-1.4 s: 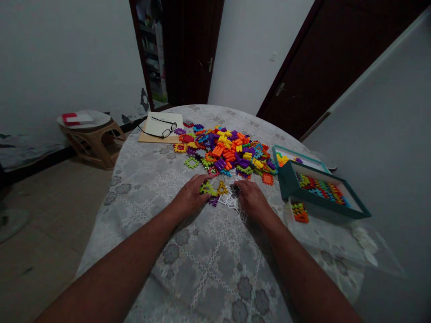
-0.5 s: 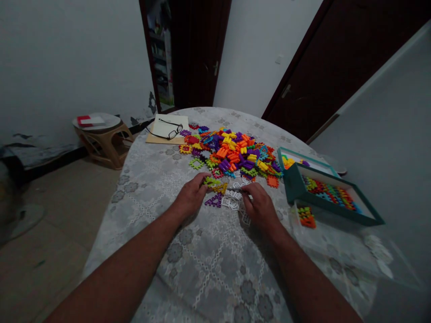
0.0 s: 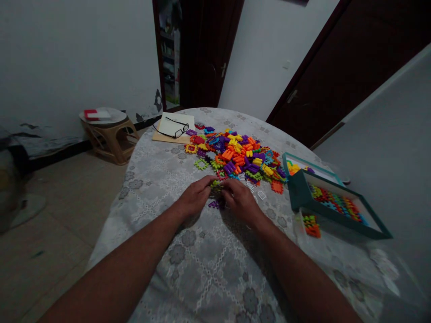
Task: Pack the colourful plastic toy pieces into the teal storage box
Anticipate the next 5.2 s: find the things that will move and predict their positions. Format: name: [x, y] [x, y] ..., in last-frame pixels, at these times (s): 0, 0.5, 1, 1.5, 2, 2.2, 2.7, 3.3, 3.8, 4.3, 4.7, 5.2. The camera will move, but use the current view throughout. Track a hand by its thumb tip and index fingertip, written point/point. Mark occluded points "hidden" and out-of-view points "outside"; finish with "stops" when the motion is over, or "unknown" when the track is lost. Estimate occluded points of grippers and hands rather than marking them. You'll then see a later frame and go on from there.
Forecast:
purple triangular toy piece: [215, 205] [215, 205] [215, 205] [215, 205] [215, 205] [216, 202] [226, 181] [231, 178] [223, 186] [223, 185] [213, 188] hidden
left hand: [210, 188]/[221, 181] [207, 184]/[210, 178] [211, 191]/[216, 188] [209, 190]/[215, 184] [207, 189]/[209, 185] [206, 189]/[208, 184] [207, 192]/[210, 188] [212, 198]/[215, 193] [211, 198]/[215, 193] [212, 196]/[215, 193] [209, 195]/[215, 188] [212, 198]/[213, 193]
right hand: [224, 192]/[219, 190] [232, 196]/[225, 190] [230, 187]/[227, 187] [221, 189]/[220, 192] [222, 200]/[220, 194] [221, 206]/[221, 201] [232, 184]/[230, 182] [238, 181]/[233, 178] [229, 187]/[224, 185] [232, 188]/[230, 188] [225, 192]/[219, 193] [238, 185]/[233, 182]

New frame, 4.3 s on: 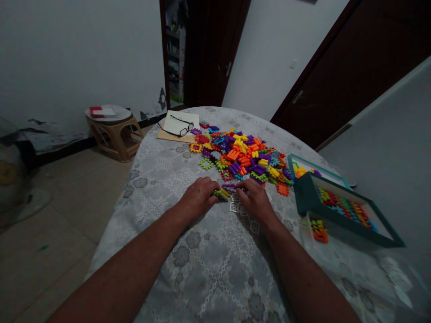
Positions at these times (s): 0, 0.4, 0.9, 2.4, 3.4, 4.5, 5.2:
stack of green and yellow toy pieces: [222, 193] [220, 195] [222, 195] [221, 192] [217, 191] [323, 237] [321, 240]
purple triangular toy piece: [230, 187] [220, 189] hidden hidden hidden hidden hidden
left hand: [217, 197]/[220, 194] [215, 196]/[220, 189] [218, 199]/[218, 194] [215, 198]/[221, 184] [214, 197]/[222, 181] [220, 196]/[219, 186] [219, 195]/[218, 187]
right hand: [238, 190]/[235, 189] [230, 194]/[224, 194] [243, 187]/[239, 183] [236, 194]/[233, 194] [220, 198]/[218, 191] [328, 247]/[318, 233] [332, 246]/[325, 231]

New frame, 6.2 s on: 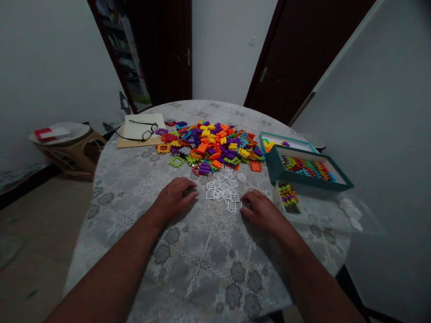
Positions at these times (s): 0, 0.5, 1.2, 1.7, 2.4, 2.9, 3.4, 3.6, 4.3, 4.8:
stack of white square toy frames: hidden hidden [225, 189] [219, 188] [217, 189] [216, 191] [206, 186] [208, 195] [212, 200] [212, 199]
left hand: [196, 193]/[196, 189] [197, 192]/[196, 189] [218, 188]/[219, 181] [219, 189]/[218, 191] [212, 186]/[217, 179] [217, 191]/[221, 187] [203, 186]/[207, 184] [206, 193]/[212, 192] [209, 204]/[214, 203] [212, 202]/[215, 199]
right hand: [243, 208]/[242, 204] [245, 206]/[241, 203] [232, 191]/[233, 193] [220, 191]/[220, 191] [227, 186]/[224, 185] [222, 195]/[213, 186] [232, 206]/[233, 200] [232, 210]/[234, 204] [228, 202]/[229, 204] [219, 204]/[215, 201]

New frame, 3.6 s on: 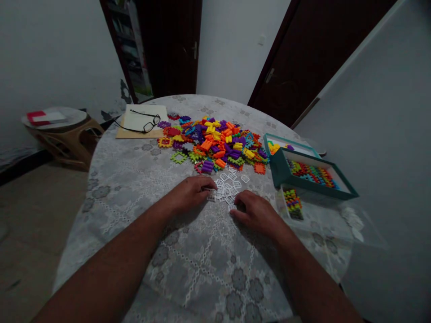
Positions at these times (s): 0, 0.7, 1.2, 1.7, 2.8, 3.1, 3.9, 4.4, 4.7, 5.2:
stack of white square toy frames: [211, 195] [215, 200] [215, 199] [215, 199] [216, 203] stops
left hand: [208, 193]/[215, 192] [212, 205]/[217, 204] [214, 203]/[217, 200] [212, 203]/[214, 202] [213, 206]/[216, 204] stops
right hand: [234, 212]/[236, 207] [231, 204]/[232, 206] [222, 205]/[218, 202] [235, 196]/[237, 193] [233, 203]/[233, 202] [237, 198]/[237, 200] [236, 199]/[240, 198] [237, 202]/[239, 201] [241, 202]/[241, 199] [233, 201]/[235, 198]

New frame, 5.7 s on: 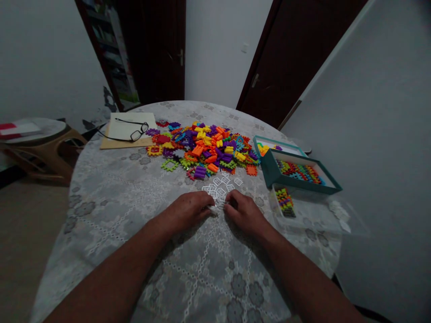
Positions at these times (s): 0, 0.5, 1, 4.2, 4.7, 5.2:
stack of white square toy frames: [213, 208] [212, 207] [211, 207] [343, 219] stops
right hand: [227, 207]/[226, 206] [222, 210]/[217, 209] [225, 204]/[222, 198] [374, 217]/[365, 212] [238, 215]/[234, 203] [221, 198]/[220, 195]

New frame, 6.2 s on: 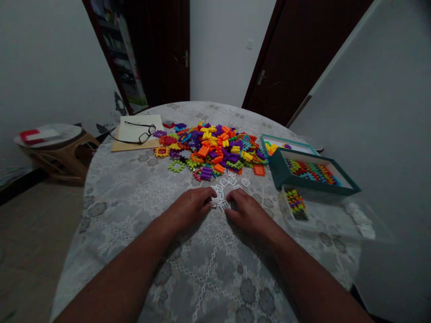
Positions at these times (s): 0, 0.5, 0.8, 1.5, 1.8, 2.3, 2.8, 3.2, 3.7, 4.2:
left hand: [210, 205]/[217, 200] [211, 207]/[216, 206] [212, 206]/[214, 209] [212, 207]/[213, 209] [212, 206]/[213, 208] [212, 203]/[212, 206] [213, 206]/[215, 207] [212, 202]/[213, 204] [211, 209]/[211, 208] [211, 210]/[211, 210]
right hand: [229, 210]/[228, 204] [219, 213]/[217, 211] [213, 216]/[214, 208] [216, 216]/[216, 212] [219, 214]/[217, 213] [224, 204]/[219, 203] [221, 205]/[219, 206] [237, 196]/[233, 194] [231, 208]/[232, 204] [225, 208]/[221, 205]

